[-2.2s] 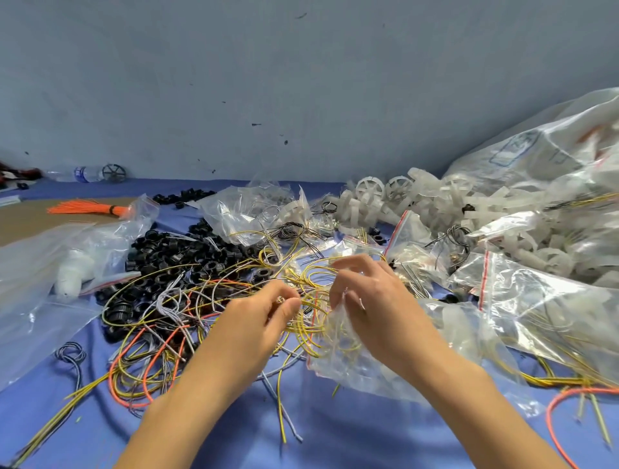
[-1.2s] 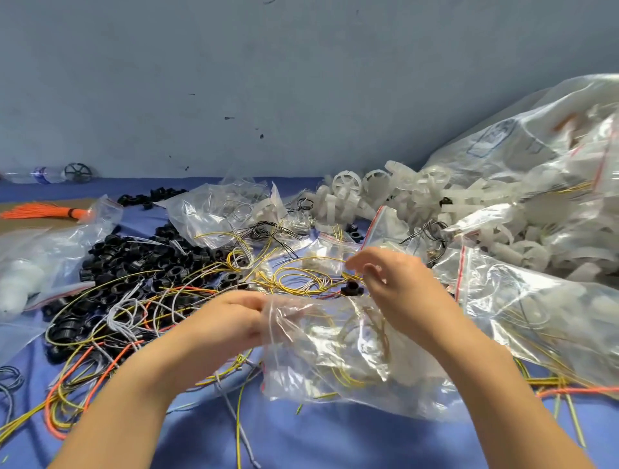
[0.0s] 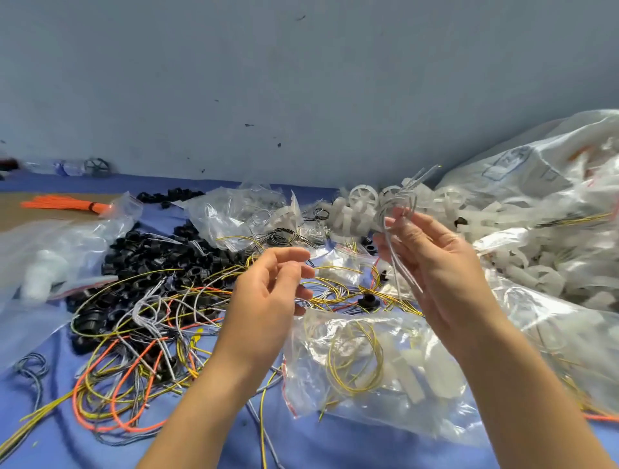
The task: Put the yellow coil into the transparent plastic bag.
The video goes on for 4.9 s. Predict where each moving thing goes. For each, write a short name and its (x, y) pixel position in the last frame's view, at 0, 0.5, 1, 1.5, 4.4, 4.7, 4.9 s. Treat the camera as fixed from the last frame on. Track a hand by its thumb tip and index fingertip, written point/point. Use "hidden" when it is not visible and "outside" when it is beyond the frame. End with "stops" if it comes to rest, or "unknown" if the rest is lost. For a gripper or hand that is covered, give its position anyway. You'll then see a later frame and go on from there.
clear zip bag with red seal: (379, 372) (379, 372) (379, 372) (379, 372) hidden (361, 383) (362, 381)
yellow wire coil: (355, 359) (355, 359) (355, 359) (355, 359) hidden (325, 382) (326, 380)
light gray wire coil: (399, 213) (312, 249) (266, 336) (232, 305) hidden hidden hidden
black wire coil: (448, 253) (448, 253) (448, 253) (448, 253) (436, 261) (437, 262) (421, 230)
left hand: (294, 263)/(313, 257) (291, 270)/(312, 281) (235, 343)/(247, 361) (196, 312)/(212, 324) unknown
right hand: (395, 221)/(389, 213) (315, 265)/(308, 264) (335, 297)/(317, 290) (332, 308)/(307, 296) (449, 250)/(423, 237) (454, 247)/(432, 246) (442, 216)/(422, 205)

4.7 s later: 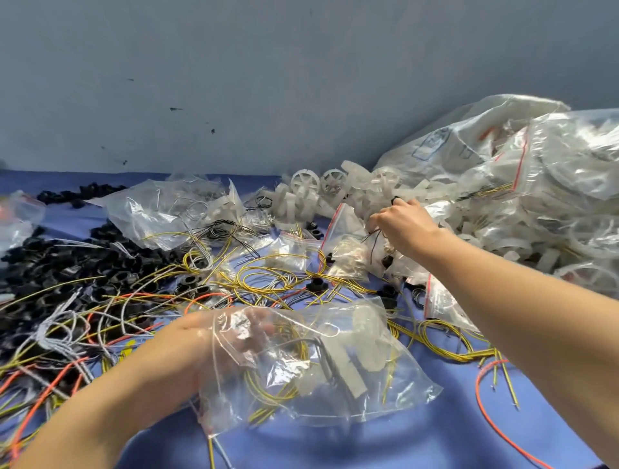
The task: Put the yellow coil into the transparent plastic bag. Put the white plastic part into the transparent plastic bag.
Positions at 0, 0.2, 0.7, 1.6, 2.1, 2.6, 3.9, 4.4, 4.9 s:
clear zip bag with red seal: (314, 366) (315, 364) (307, 376) (307, 376) (307, 376) (307, 376) (300, 375) (306, 375) (315, 366)
yellow wire coil: (276, 372) (275, 371) (281, 370) (281, 370) (281, 370) (281, 370) (286, 374) (290, 369) (278, 361)
black wire coil: (377, 240) (360, 210) (271, 268) (268, 266) (272, 245) (277, 260) (275, 346) hidden hidden
left hand: (235, 337)/(251, 326) (218, 346)/(238, 326) (245, 264)/(240, 215) (226, 243)/(231, 242) (257, 275)/(282, 274) (244, 287)/(257, 274) (243, 354)/(257, 353) (261, 338)/(271, 359) (168, 293)/(179, 287)
right hand: (391, 224)/(372, 225) (378, 195)/(360, 185) (274, 249)/(253, 232) (282, 268)/(265, 251) (277, 244)/(268, 222) (278, 255)/(277, 248) (255, 280)/(250, 240) (261, 275)/(249, 232) (349, 248)/(338, 215)

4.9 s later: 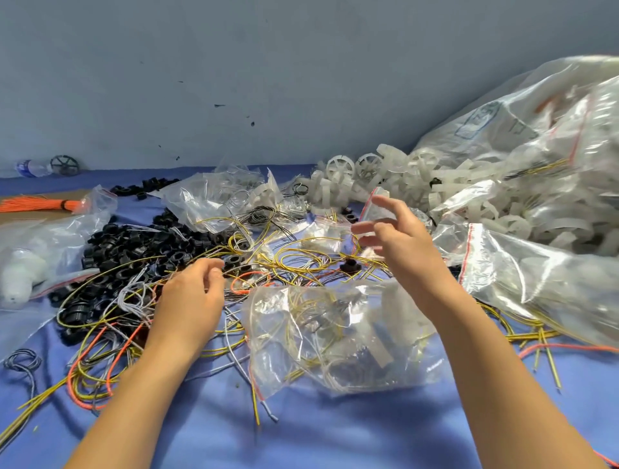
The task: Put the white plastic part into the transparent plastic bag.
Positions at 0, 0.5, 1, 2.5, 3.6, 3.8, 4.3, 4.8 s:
clear zip bag with red seal: (343, 337) (343, 337) (343, 337) (350, 343) (326, 335) stops
yellow wire coil: (311, 338) (311, 338) (311, 338) (327, 338) (318, 319) stops
small clear packet of parts: (265, 194) (265, 194) (265, 194) hidden (292, 198) (275, 181) (224, 257) (230, 248)
left hand: (216, 268)/(225, 264) (237, 272)/(238, 262) (241, 275)/(228, 269) (292, 301)/(306, 307) (302, 202)/(293, 191) (277, 160)/(270, 158) (200, 235)/(212, 228) (213, 257)/(225, 208)
right hand: (380, 227)/(370, 196) (390, 253)/(373, 244) (404, 243)/(387, 242) (371, 245)/(358, 236) (378, 213)/(365, 209) (375, 218)/(360, 213) (353, 243)/(336, 235) (310, 239)/(295, 231)

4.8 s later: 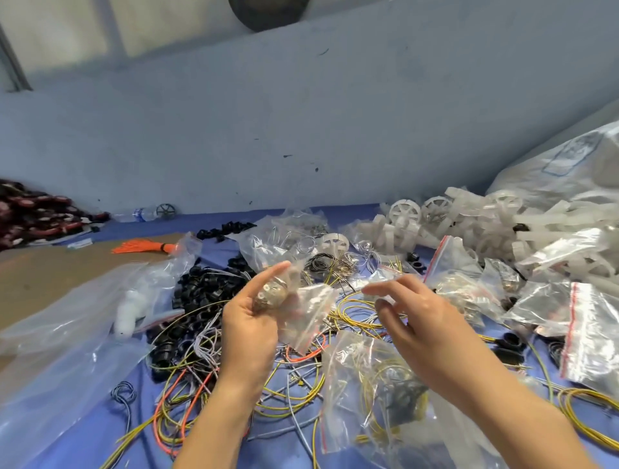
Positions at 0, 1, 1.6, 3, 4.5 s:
clear zip bag with red seal: (397, 411) (455, 406) (451, 421) (410, 274) (430, 346)
yellow wire coil: (389, 392) hidden hidden hidden (449, 380)
small clear packet of parts: (295, 306) (345, 372) hidden hidden (446, 354)
left hand: (279, 313)/(292, 269) (346, 359)/(342, 329) (372, 334)/(389, 365) (341, 243)/(348, 241) (345, 273)/(355, 279)
right hand: (375, 303)/(359, 292) (356, 341)/(346, 338) (366, 338)/(355, 334) (497, 216)/(514, 170) (508, 246)/(487, 240)

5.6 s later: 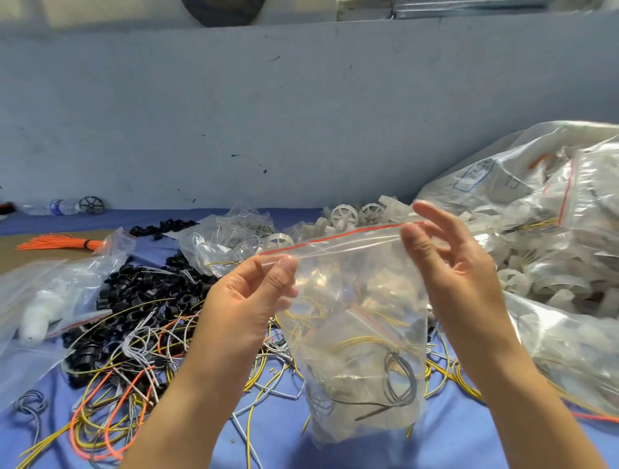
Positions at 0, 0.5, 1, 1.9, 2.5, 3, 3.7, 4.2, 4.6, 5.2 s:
clear zip bag with red seal: (356, 334) (372, 351) (367, 353) (360, 359) (358, 349) (357, 337) (355, 338) (357, 340) (358, 341) (356, 351)
yellow wire coil: (363, 356) (376, 370) (373, 363) (367, 369) (362, 366) (359, 362) (358, 362) (360, 363) (358, 365) (349, 368)
black wire coil: (398, 379) (410, 403) (405, 394) (401, 398) (400, 393) (399, 388) (399, 388) (400, 389) (400, 392) (394, 400)
small clear packet of parts: (356, 332) (362, 332) (368, 332) (369, 345) (360, 341) (355, 335) (354, 336) (357, 338) (357, 341) (344, 347)
left hand: (294, 263)/(300, 266) (332, 269)/(333, 264) (309, 266)/(313, 267) (327, 283)/(338, 269) (316, 272)/(323, 264) (301, 263)/(305, 256) (299, 264)/(302, 258) (302, 264)/(306, 257) (307, 266)/(307, 257) (352, 270)/(352, 262)
right hand: (406, 227)/(407, 205) (346, 262)/(336, 260) (348, 263)/(341, 262) (356, 260)/(348, 265) (360, 271)/(359, 243) (413, 248)/(394, 245) (408, 241)/(390, 248) (401, 245)/(388, 259) (386, 256)/(374, 267) (353, 269)/(345, 273)

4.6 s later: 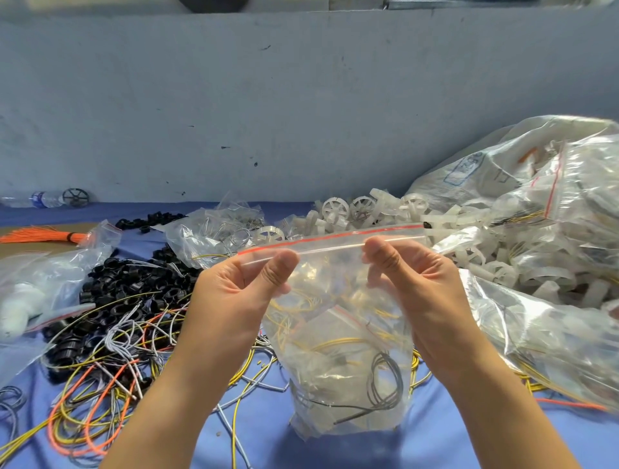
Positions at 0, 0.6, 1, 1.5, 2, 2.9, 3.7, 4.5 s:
clear zip bag with red seal: (343, 331) (340, 341) (342, 342) (350, 333) (338, 326) (323, 330) (288, 323) (276, 339)
yellow wire coil: (343, 355) (333, 358) (335, 360) (345, 355) (343, 350) (327, 349) (285, 350) hidden
black wire coil: (385, 382) (378, 389) (379, 390) (388, 387) (386, 374) (355, 378) (321, 382) (292, 380)
small clear packet of parts: (342, 331) (328, 337) (331, 337) (340, 328) (338, 323) hidden (283, 330) hidden
left hand: (291, 255)/(293, 246) (337, 258)/(338, 250) (339, 251)/(334, 259) (311, 253)/(308, 262) (275, 248)/(272, 258) (303, 241)/(295, 245) (214, 221)/(223, 222) (313, 225)/(312, 228)
right hand: (372, 244)/(361, 257) (339, 258)/(331, 262) (342, 252)/(332, 260) (369, 238)/(365, 250) (396, 227)/(385, 234) (299, 238)/(294, 231) (322, 238)/(322, 242) (310, 231)/(306, 242)

